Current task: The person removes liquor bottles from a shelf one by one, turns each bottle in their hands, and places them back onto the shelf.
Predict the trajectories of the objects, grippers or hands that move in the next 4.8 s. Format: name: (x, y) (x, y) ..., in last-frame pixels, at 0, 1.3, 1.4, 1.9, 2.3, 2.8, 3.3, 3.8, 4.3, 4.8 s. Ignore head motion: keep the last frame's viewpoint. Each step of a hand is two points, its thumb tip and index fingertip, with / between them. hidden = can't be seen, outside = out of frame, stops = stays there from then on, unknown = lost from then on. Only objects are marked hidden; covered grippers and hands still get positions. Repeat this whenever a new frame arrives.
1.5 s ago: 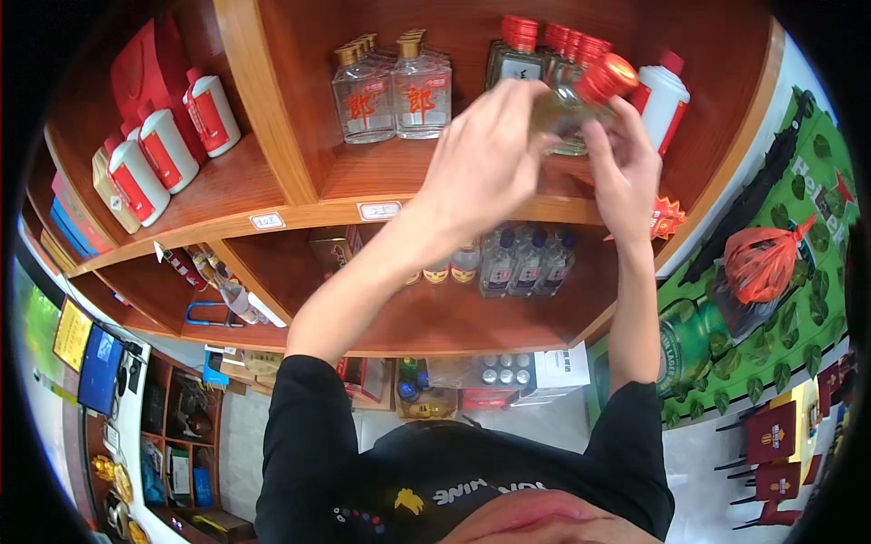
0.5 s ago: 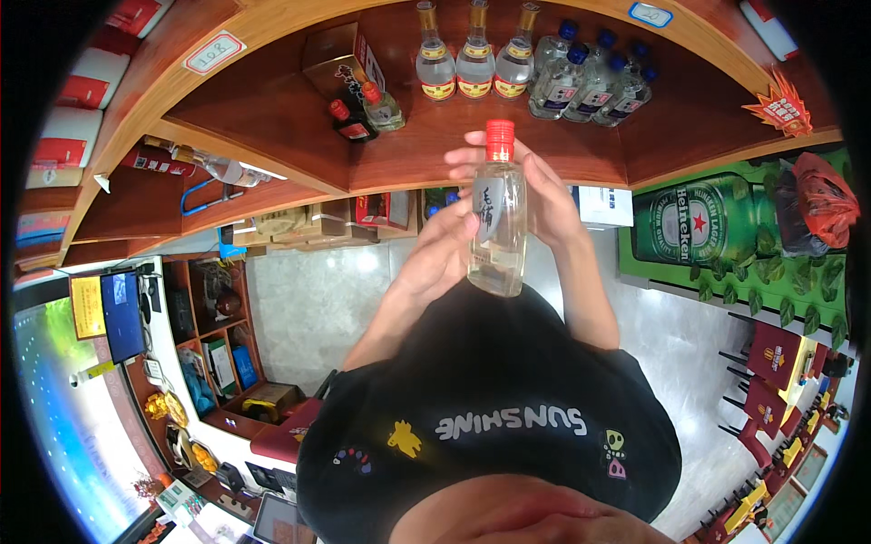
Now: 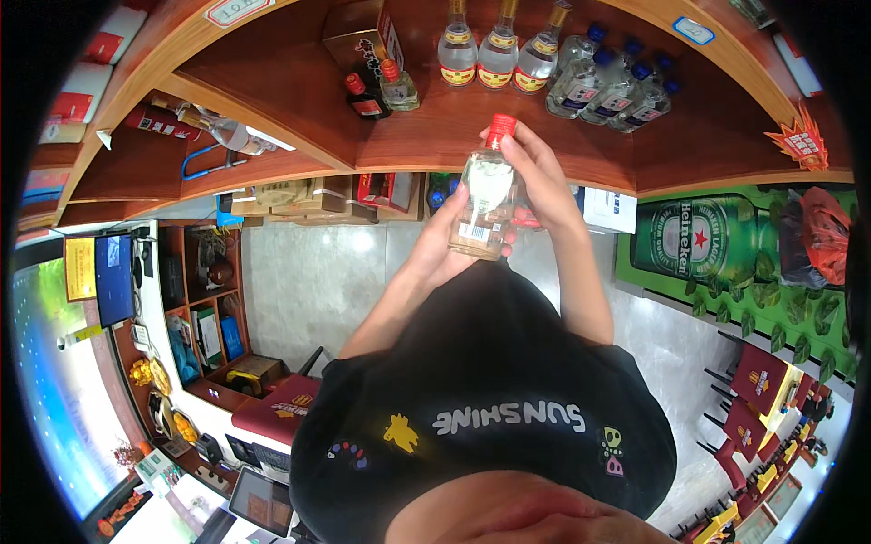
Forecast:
small flat red-capped liquor bottle: (486, 199) (383, 125) (381, 122) (376, 127) (364, 114) stops
tall gold-capped bottle with yellow and red label: (498, 54) (498, 54) (498, 54) (498, 54) (498, 54) (498, 54) (501, 66) (511, 161) (520, 244) (498, 256)
left hand: (455, 181)/(505, 187) (396, 142)/(383, 139) (397, 141)/(382, 138) (400, 149)/(373, 127) (414, 157)/(410, 144) (503, 35)/(487, 28) (505, 56)/(484, 56) (527, 111)/(509, 105) (485, 134)/(491, 152) (455, 160)/(467, 176)
right hand: (498, 138)/(488, 131) (391, 130)/(395, 101) (394, 127)/(395, 100) (384, 120)/(394, 97) (435, 132)/(445, 126) (501, 135)/(506, 136) (498, 133)/(505, 130) (497, 211)/(502, 158) (542, 283)/(506, 248) (516, 306)/(492, 260)

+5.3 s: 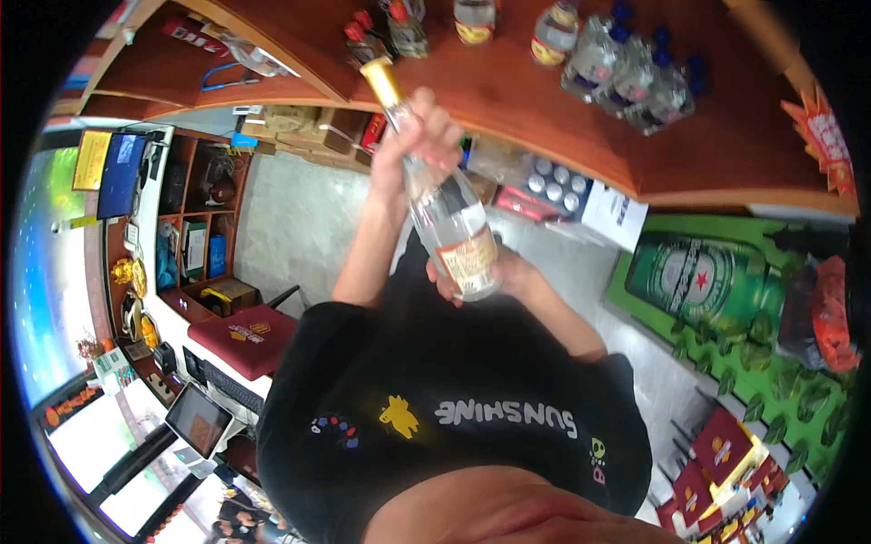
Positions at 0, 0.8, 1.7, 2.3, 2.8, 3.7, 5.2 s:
tall gold-capped bottle with yellow and red label: (445, 211) (219, 116) hidden hidden hidden hidden hidden
left hand: (414, 116)/(415, 125) (233, 166)/(235, 104) unknown
right hand: (501, 270)/(429, 252) (289, 206)/(288, 116) unknown

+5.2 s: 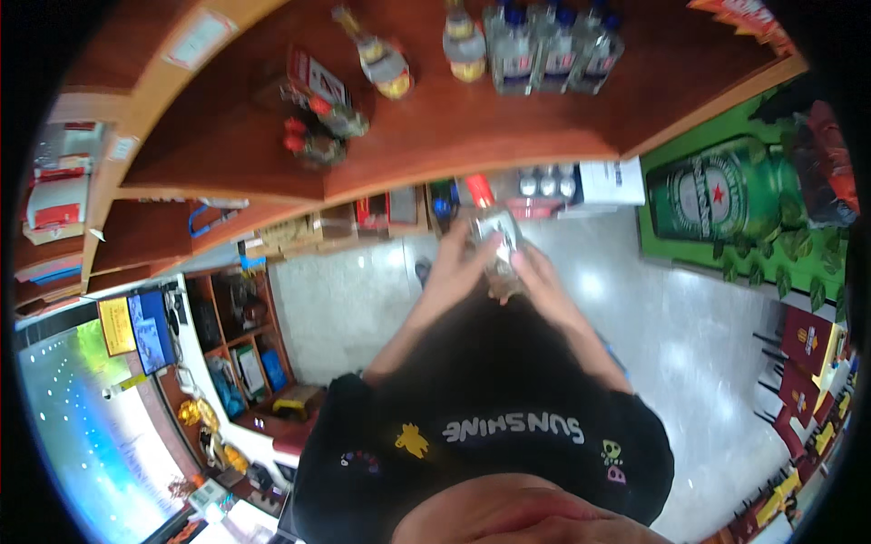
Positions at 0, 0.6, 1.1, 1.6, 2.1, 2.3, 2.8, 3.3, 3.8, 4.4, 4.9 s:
small flat red-capped liquor bottle: (495, 242) (401, 265) (290, 280) (242, 305) (255, 290) (277, 283) (445, 255) (487, 286) (391, 199) (357, 146) (345, 132)
left hand: (496, 234)/(492, 214) (379, 259)/(407, 223) (268, 251)/(321, 238) (232, 278)/(286, 266) (253, 267)/(314, 248) (281, 257)/(346, 237) (448, 223)/(464, 196) (462, 252)/(507, 219) (409, 199)/(390, 174) (381, 163)/(351, 140) (383, 189)/(375, 167)
right hand: (514, 251)/(496, 249) (458, 270)/(389, 296) (308, 311)/(322, 288) (286, 314)/(270, 325) (322, 292)/(276, 313) (346, 285)/(296, 306) (446, 294)/(467, 253) (498, 307)/(475, 284) (413, 209)/(414, 179) (392, 144)/(386, 125) (391, 140)/(394, 106)

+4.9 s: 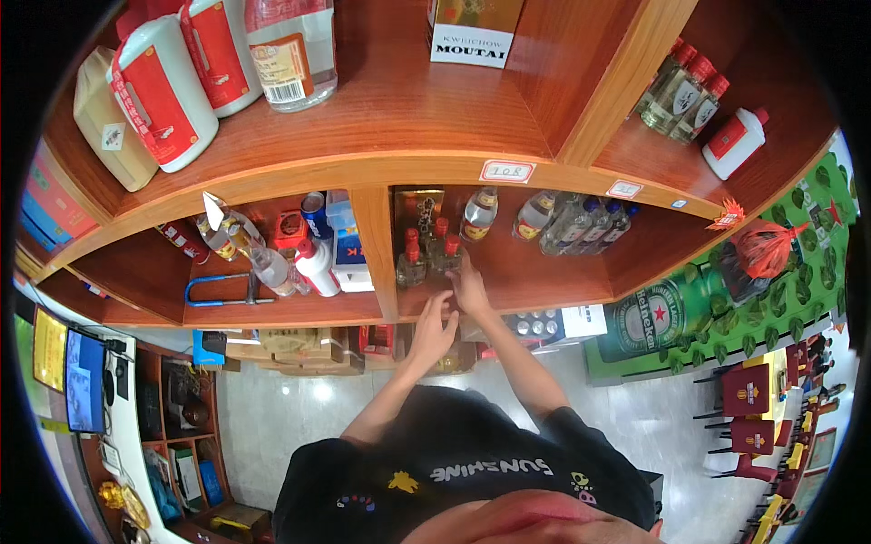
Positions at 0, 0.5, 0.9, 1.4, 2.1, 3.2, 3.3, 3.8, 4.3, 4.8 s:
small clear gold-capped bottle with red character: hidden hidden (625, 79) (658, 109) (572, 323) (527, 317) (518, 305) (483, 266) (468, 253) (465, 252)
left hand: (455, 314)/(450, 293) (474, 322)/(477, 311) (645, 253)/(669, 231) (673, 155)/(671, 100) (567, 322)/(569, 317) (504, 312)/(506, 311) (505, 306)/(493, 299) (493, 290)/(464, 267) (481, 282)/(476, 273) (475, 281)/(474, 276)
right hand: (451, 273)/(463, 243) (538, 255)/(538, 247) (650, 87)/(669, 65) (671, 118)/(693, 103) (591, 308)/(579, 299) (524, 297)/(524, 297) (517, 286)/(520, 284) (485, 257)/(490, 254) (471, 262)/(474, 250) (502, 271)/(501, 266)

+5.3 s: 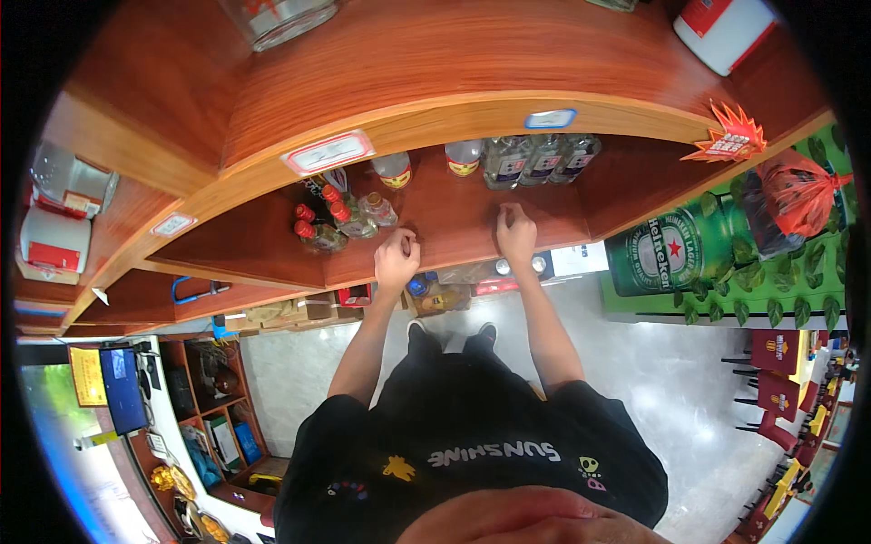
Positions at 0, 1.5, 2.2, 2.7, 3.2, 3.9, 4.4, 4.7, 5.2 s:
clear blue-capped liquor bottle: (506, 163) (491, 259) (539, 362) (506, 348) (467, 347) (335, 324) (67, 342) (65, 166) (106, 95)
left hand: (413, 241)/(411, 238) (491, 252)/(473, 226) (508, 369)/(533, 299) (476, 332)/(508, 283) (454, 352)/(477, 282) (373, 323)/(312, 299) (81, 408)/(33, 294) unknown
right hand: (504, 210)/(505, 209) (518, 273)/(486, 262) (582, 384)/(504, 385) (543, 373)/(479, 353) (511, 364)/(446, 368) (376, 365)/(366, 298) (160, 381)/(85, 268) (98, 233)/(92, 122) (131, 162)/(115, 57)

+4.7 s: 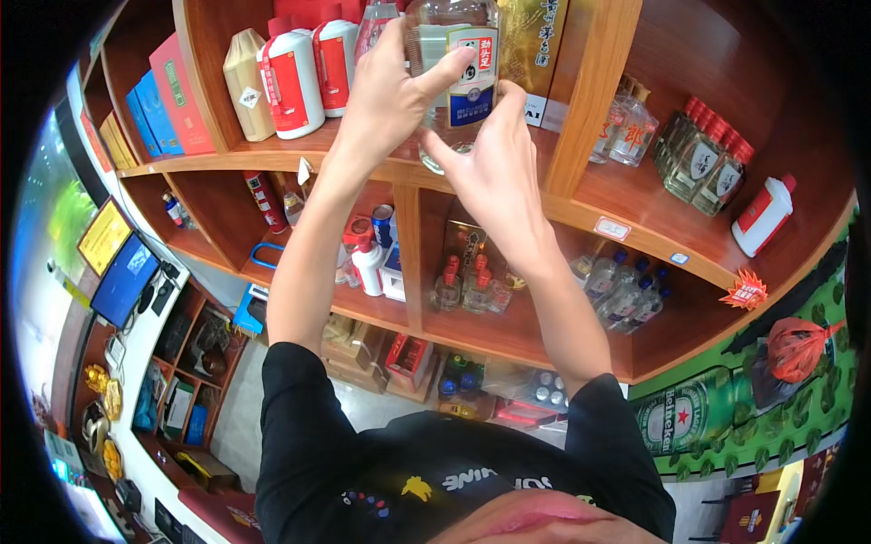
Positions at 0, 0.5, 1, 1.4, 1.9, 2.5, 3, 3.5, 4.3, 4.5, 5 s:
clear blue-capped liquor bottle: (456, 75) (480, 73) (471, 67) (471, 67) (471, 67) (471, 67) (471, 67) hidden hidden hidden hidden
small flat red-capped liquor bottle: (721, 181) (721, 181) (721, 181) (721, 181) (725, 184) (741, 240) (750, 298) (569, 384) (521, 383) (507, 371) (454, 319)
left hand: (477, 53)/(438, 27) (491, 75)/(457, 47) (473, 88)/(445, 54) (556, 449)/(589, 442) (701, 402)/(694, 379) (696, 398)/(708, 369) (651, 396)/(686, 369) (564, 393)/(570, 374) (520, 373)/(534, 378) (504, 368)/(510, 364) (460, 337)/(441, 311)
right hand: (430, 135)/(498, 85) (460, 127)/(524, 70) (467, 130)/(501, 77) (648, 255)/(657, 240) (729, 168)/(728, 159) (720, 126)/(728, 122) (812, 258)/(804, 232) (616, 341)/(602, 318) (536, 345)/(531, 331) (516, 357)/(514, 340) (458, 324)/(464, 305)

